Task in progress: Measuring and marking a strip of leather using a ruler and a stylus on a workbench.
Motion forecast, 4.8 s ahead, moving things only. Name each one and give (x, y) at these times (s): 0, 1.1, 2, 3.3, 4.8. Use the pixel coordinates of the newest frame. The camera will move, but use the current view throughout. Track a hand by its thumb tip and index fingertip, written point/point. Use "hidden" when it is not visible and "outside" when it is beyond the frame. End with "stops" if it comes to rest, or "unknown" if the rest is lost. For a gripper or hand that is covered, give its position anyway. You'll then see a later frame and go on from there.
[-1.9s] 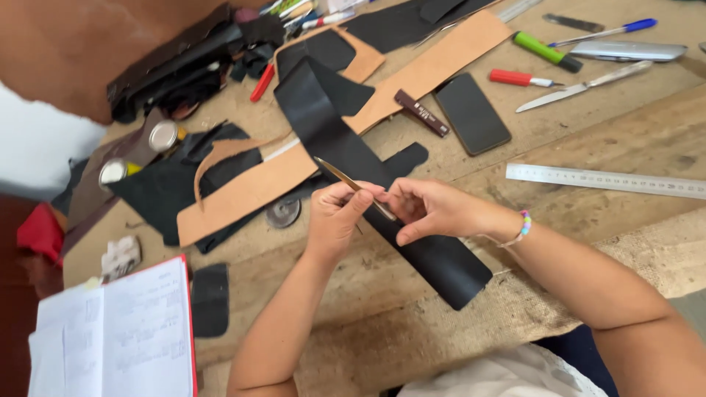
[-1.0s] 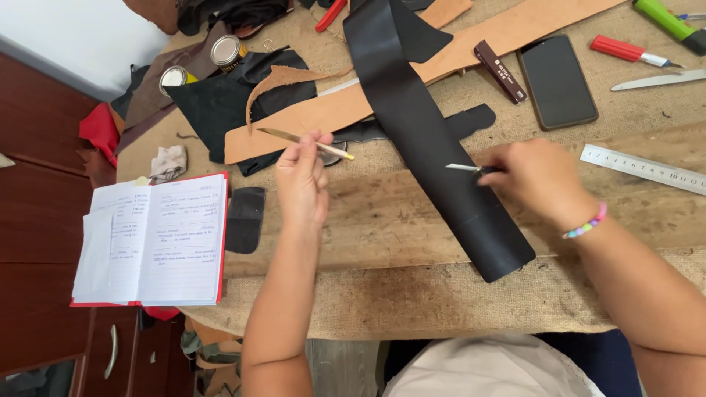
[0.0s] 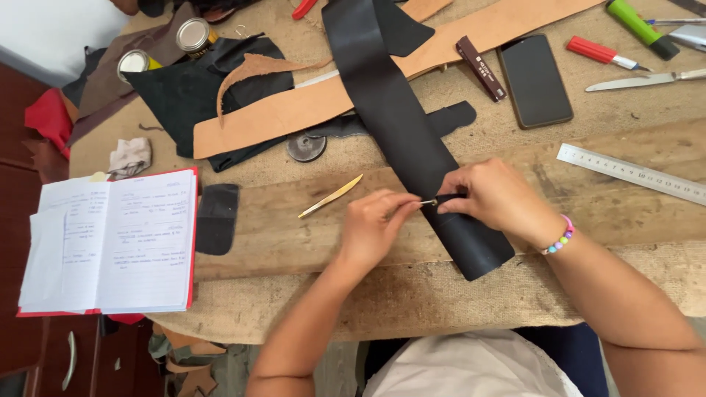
black pen barrel: (449, 200) (452, 176) (410, 246) (447, 248) (426, 272)
thin metal pen refill: (427, 203) (382, 197) (348, 219) stops
thin metal pen refill: hidden hidden (357, 256) (409, 254) hidden
left hand: (416, 204)/(418, 200) (358, 206)/(354, 205) (255, 242)/(309, 195) (381, 259)/(381, 257) (409, 253)/(404, 243)
right hand: (445, 210)/(444, 195) (445, 188)/(447, 175) (389, 260)/(381, 241) (457, 246)/(449, 232) (426, 281)/(420, 270)

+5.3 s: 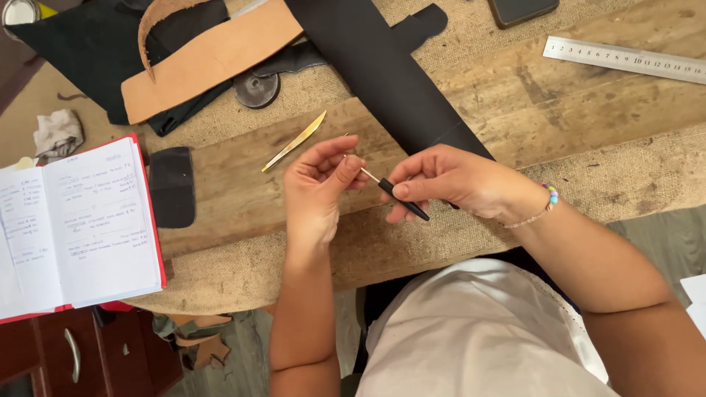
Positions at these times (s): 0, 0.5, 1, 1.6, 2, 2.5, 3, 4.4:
black pen barrel: (404, 198) (391, 200) (441, 178) (436, 178) (455, 158) (451, 172) (441, 184) (482, 157)
thin metal pen refill: (370, 175) (361, 169) (393, 163) (436, 155) (444, 139) (420, 155) (403, 172) (464, 154)
small gold pen ring: hidden hidden hidden hidden (365, 128) (390, 132) (415, 176) (476, 155)
left hand: (357, 156)/(351, 140) (356, 157)/(350, 142) (335, 145)/(327, 129) (362, 133)/(357, 126) (351, 141)/(347, 117) (386, 141)/(381, 132) (414, 181)/(398, 165) (288, 152)/(269, 132)
right hand: (393, 196)/(389, 202) (378, 191)/(367, 195) (440, 187)/(425, 179) (436, 190)/(427, 177) (447, 172)/(444, 152) (441, 181)/(440, 161) (428, 193)/(427, 177) (476, 170)/(484, 149)

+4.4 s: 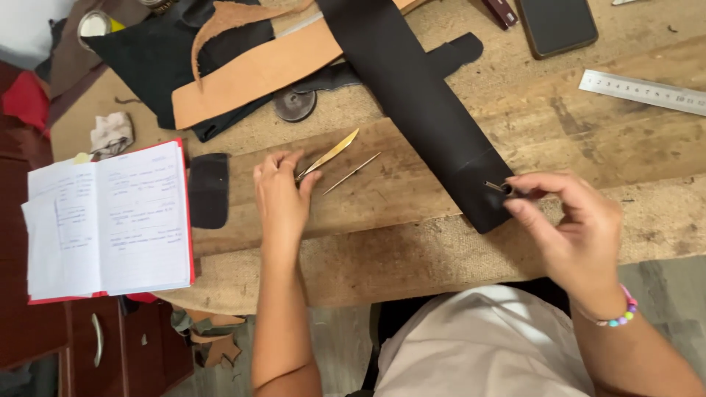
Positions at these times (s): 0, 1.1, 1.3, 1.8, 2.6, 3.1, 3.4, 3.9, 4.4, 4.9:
gold blade-shaped pen top: (328, 156) (366, 167) (365, 167) (382, 166) (387, 174) (392, 181) (396, 182) (405, 182) (405, 185) (402, 189)
black pen barrel: (512, 191) (480, 210) (480, 206) (473, 208) (469, 210) (468, 207) (466, 214) (455, 226) (455, 223) (465, 217)
thin metal pen refill: (494, 186) (439, 196) (440, 193) (432, 193) hidden hidden hidden hidden hidden hidden
small gold pen ring: (506, 189) (457, 202) (460, 199) (452, 199) hidden hidden hidden hidden hidden hidden
left hand: (319, 169)/(304, 149) (382, 177)/(388, 167) (381, 177)/(388, 166) (376, 174)/(389, 165) (423, 193)/(421, 179) (430, 195)/(424, 183) (434, 200)/(429, 188) (432, 206)/(431, 195) stops
right hand: (505, 202)/(514, 183) (465, 213)/(467, 197) (465, 210)/(467, 195) (459, 209)/(462, 195) (451, 210)/(458, 198) (454, 207)/(456, 198) (452, 215)/(449, 208) (444, 229)/(446, 233) (452, 222)/(450, 235) (449, 222)/(447, 212)

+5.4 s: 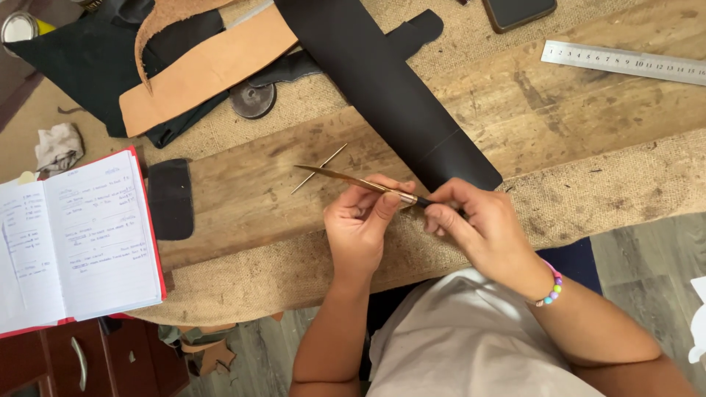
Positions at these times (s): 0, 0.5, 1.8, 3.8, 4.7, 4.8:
gold blade-shaped pen top: (356, 182) (355, 183) (476, 243) hidden (534, 223) (529, 227)
black pen barrel: (432, 205) (434, 208) (464, 136) hidden (529, 184) (518, 189)
wide black leather strip: (372, 69) (372, 69) (372, 69) (372, 69) (402, 86) (412, 81)
left hand: (399, 195)/(397, 184) (396, 197)/(394, 187) (310, 174)/(310, 175) (304, 47)/(302, 42) (388, 83)/(342, 51) (390, 69)/(349, 32)
right hand: (425, 213)/(424, 207) (417, 214)/(421, 211) (438, 171)/(421, 158) outside (503, 201)/(500, 200) (487, 199)/(491, 199)

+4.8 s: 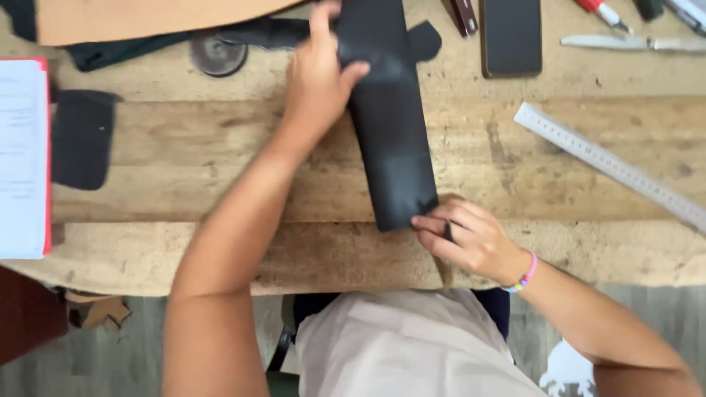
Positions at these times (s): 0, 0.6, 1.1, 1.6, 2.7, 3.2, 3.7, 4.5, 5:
gold blade-shaped pen top: (447, 270) (577, 239) (590, 277) (496, 253) (449, 241) (450, 241) (451, 241) hidden hidden
black pen barrel: (448, 232) (631, 209) (579, 201) (527, 193) (485, 200) (486, 198) (486, 197) hidden hidden
wide black leather strip: (384, 88) (373, 83) (370, 95) (379, 104) stops
steel ruler: (623, 174) (609, 165) (608, 208) (499, 197) (469, 194) (465, 190) (466, 186) (482, 194) (482, 194)
left hand: (366, 68)/(334, 14) (381, 228)/(390, 217) (372, 220)/(370, 209) (377, 232)/(370, 226) (368, 209)/(371, 205) (367, 206)/(370, 204) (369, 206)/(371, 205) (363, 211)/(370, 206) (365, 212)/(370, 208)
right hand: (418, 233)/(422, 233) (591, 200)/(623, 163) (610, 238)/(602, 226) (489, 212)/(484, 193) (457, 195)/(446, 202) stops

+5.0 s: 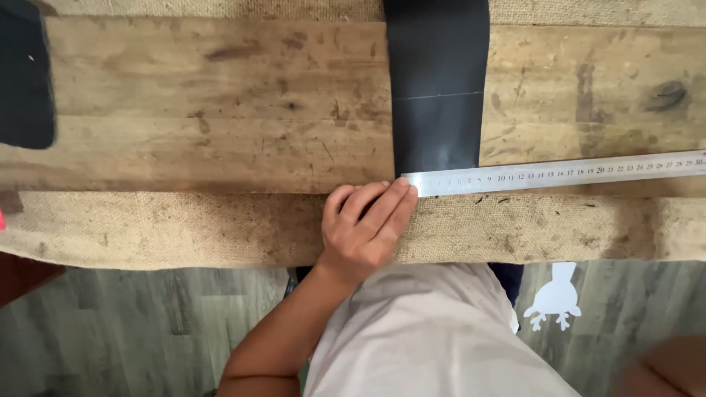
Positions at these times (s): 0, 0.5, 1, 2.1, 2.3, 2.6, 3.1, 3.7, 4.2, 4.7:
gold blade-shaped pen top: hidden (651, 208) (564, 151) (571, 152) (566, 166) (554, 209) (569, 179) (589, 144) (574, 156) (432, 280)
black pen barrel: hidden (552, 188) (434, 171) (439, 170) (432, 171) (453, 184) (457, 175) (462, 165) (454, 170) hidden

